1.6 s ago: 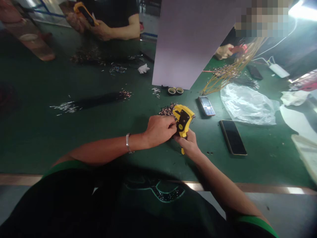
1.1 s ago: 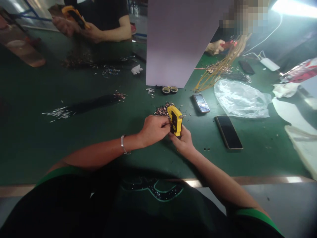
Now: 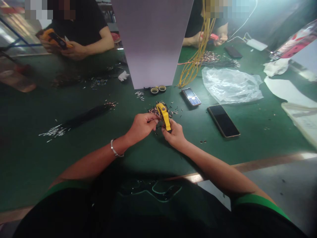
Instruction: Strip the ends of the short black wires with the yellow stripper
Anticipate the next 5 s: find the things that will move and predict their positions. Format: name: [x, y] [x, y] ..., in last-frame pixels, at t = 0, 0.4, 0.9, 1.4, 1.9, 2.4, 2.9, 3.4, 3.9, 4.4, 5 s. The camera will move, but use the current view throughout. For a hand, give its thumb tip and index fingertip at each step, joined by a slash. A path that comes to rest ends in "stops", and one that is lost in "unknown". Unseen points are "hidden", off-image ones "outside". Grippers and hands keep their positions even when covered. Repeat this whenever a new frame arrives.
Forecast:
short black wire: [158, 119] [153, 115] [149, 111] [152, 113] [152, 112] [151, 112] [151, 112] [150, 111] [148, 109] [148, 110] [150, 108]
left hand: [156, 121]/[159, 125] [152, 116]/[155, 117] [148, 113]/[150, 112] [151, 115]/[153, 115] [151, 115]/[153, 114] [149, 115]/[153, 114] [149, 115]/[153, 114] [148, 112]/[151, 112] [148, 110]/[151, 111] [148, 111]/[150, 112] [149, 111]/[150, 108]
right hand: [163, 128]/[166, 128] [162, 128]/[164, 126] [167, 136]/[163, 128] [167, 139]/[162, 131] [166, 139]/[162, 131] [165, 139]/[162, 133] [164, 139]/[163, 134] [162, 138]/[162, 134] [161, 135]/[163, 132] [166, 133]/[166, 127] [166, 137]/[163, 129]

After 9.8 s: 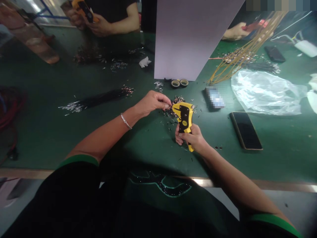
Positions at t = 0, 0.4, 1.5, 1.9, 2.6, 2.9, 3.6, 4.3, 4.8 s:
yellow and black wire stripper: [185, 120] [183, 119] [179, 118] [182, 120] [184, 120] [185, 118] [192, 115] [205, 109] [185, 113]
short black wire: [171, 106] [171, 105] [167, 104] [170, 105] [171, 105] [169, 105] [170, 104] [175, 116] [175, 112]
left hand: [169, 107]/[171, 105] [168, 106]/[171, 104] [167, 106]/[170, 104] [168, 107]/[170, 105] [166, 106]/[169, 105] [167, 107]/[169, 105] [169, 106]/[169, 104] [174, 117]/[174, 116] [175, 114]/[175, 113]
right hand: [177, 135]/[179, 131] [176, 134]/[179, 130] [176, 135]/[177, 129] [176, 135]/[177, 130] [174, 133]/[177, 127] [179, 134]/[180, 128] [184, 131]/[182, 123] [193, 123]/[192, 114] [184, 124]/[185, 116]

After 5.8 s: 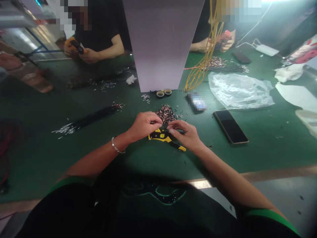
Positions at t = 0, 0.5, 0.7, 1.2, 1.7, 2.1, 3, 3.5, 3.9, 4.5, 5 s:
yellow and black wire stripper: [163, 137] [163, 137] [163, 137] [163, 137] [161, 136] [175, 120] [179, 117] [172, 119] [170, 120] [167, 124] [166, 127]
short black wire: [164, 125] [164, 127] [167, 128] [162, 122] [153, 110] [149, 105] [155, 111] [159, 116] [162, 120] [160, 121] [158, 121]
left hand: [160, 123]/[162, 126] [162, 125]/[163, 127] [163, 128]/[163, 129] [160, 123]/[160, 122] [154, 113]/[153, 112] [149, 107]/[149, 106] [154, 113]/[156, 113] [159, 116]/[160, 119] [162, 121]/[162, 123] [162, 127]/[164, 129] [161, 129]/[162, 131]
right hand: [169, 130]/[168, 126] [171, 129]/[169, 131] [172, 128]/[171, 131] [175, 120]/[175, 128] [163, 141]/[164, 134] [174, 124]/[174, 119] [176, 131]/[174, 120] [171, 138]/[168, 123] [169, 140]/[166, 126] [169, 138]/[168, 126] [169, 141]/[166, 128]

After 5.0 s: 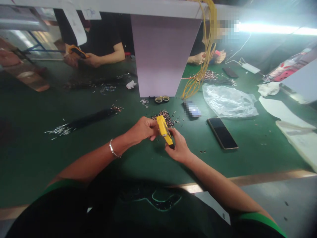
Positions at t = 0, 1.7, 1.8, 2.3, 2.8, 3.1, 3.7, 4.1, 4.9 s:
yellow and black wire stripper: [165, 131] [163, 125] [163, 125] [163, 123] [169, 124] [170, 126] [167, 129] [166, 131] [166, 132]
short black wire: [158, 125] [156, 123] [156, 123] [154, 119] [151, 113] [151, 113] [152, 117] [153, 120] [154, 121]
left hand: [160, 133]/[161, 135] [159, 126]/[156, 127] [157, 125]/[155, 127] [154, 121]/[154, 122] [150, 116]/[151, 115] [149, 114]/[150, 113] [151, 118]/[151, 120] [152, 121]/[152, 122] [151, 123]/[153, 123]
right hand: [167, 145]/[165, 132] [158, 136]/[161, 134] [159, 136]/[162, 134] [160, 135]/[162, 132] [164, 135]/[162, 127] [165, 139]/[162, 129] [164, 145]/[160, 133] [163, 145]/[159, 136] [161, 145]/[161, 139]

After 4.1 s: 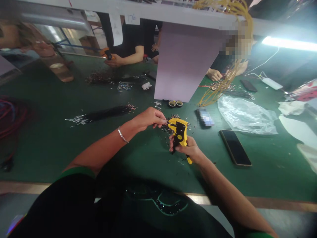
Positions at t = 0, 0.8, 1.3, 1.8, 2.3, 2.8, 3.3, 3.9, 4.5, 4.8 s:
yellow and black wire stripper: [180, 135] [180, 136] [179, 136] [178, 136] [177, 136] [177, 135] [175, 136] stops

